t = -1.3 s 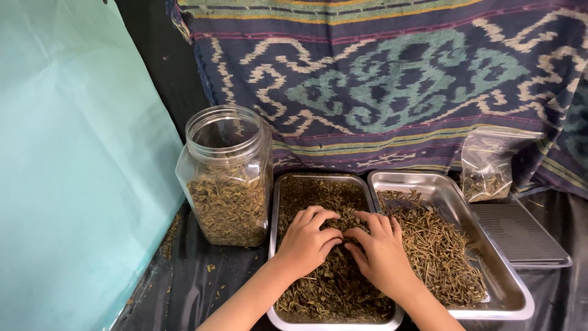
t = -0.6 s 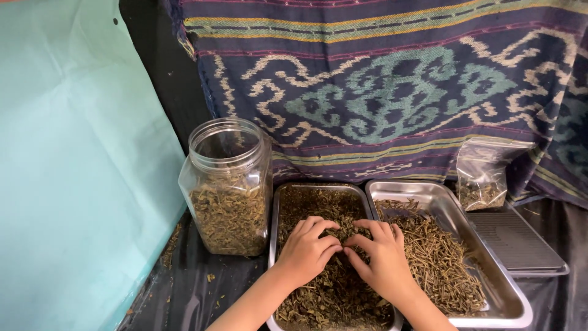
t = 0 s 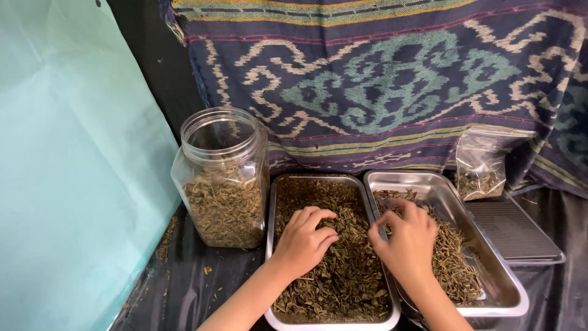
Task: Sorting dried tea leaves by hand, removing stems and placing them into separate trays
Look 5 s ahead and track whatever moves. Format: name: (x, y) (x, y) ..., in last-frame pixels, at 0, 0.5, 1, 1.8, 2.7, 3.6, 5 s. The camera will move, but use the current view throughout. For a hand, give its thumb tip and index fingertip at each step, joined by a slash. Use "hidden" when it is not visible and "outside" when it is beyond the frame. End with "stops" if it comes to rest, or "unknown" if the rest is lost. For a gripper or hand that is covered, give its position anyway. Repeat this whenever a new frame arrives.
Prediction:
dried tea stem: hidden hidden hidden hidden (336, 225) (342, 232) (362, 222)
left hand: (337, 238)/(335, 234) (337, 236)/(331, 232) (332, 232)/(334, 228) (322, 212)/(317, 217) (330, 232)/(328, 221) (333, 233)/(333, 227) (334, 226)/(332, 221)
right hand: (374, 228)/(379, 227) (364, 242)/(361, 237) (358, 234)/(357, 234) (378, 236)/(390, 233) (342, 244)/(342, 225) (352, 236)/(351, 230) (364, 226)/(361, 222)

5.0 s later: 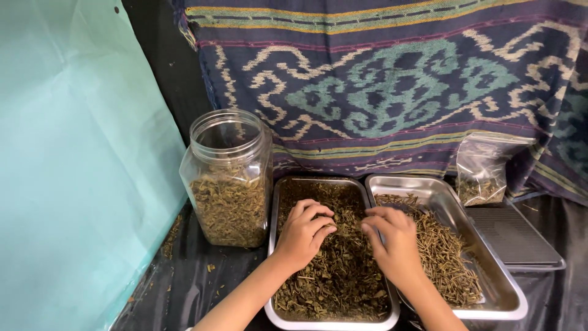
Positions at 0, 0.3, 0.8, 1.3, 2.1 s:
left hand: (334, 227)/(333, 222) (337, 229)/(332, 223) (333, 224)/(328, 224) (307, 221)/(314, 221) (301, 211)/(311, 211)
right hand: (364, 228)/(361, 224) (402, 236)/(392, 232) (338, 238)/(335, 216) (349, 228)/(347, 224) (324, 251)/(322, 218)

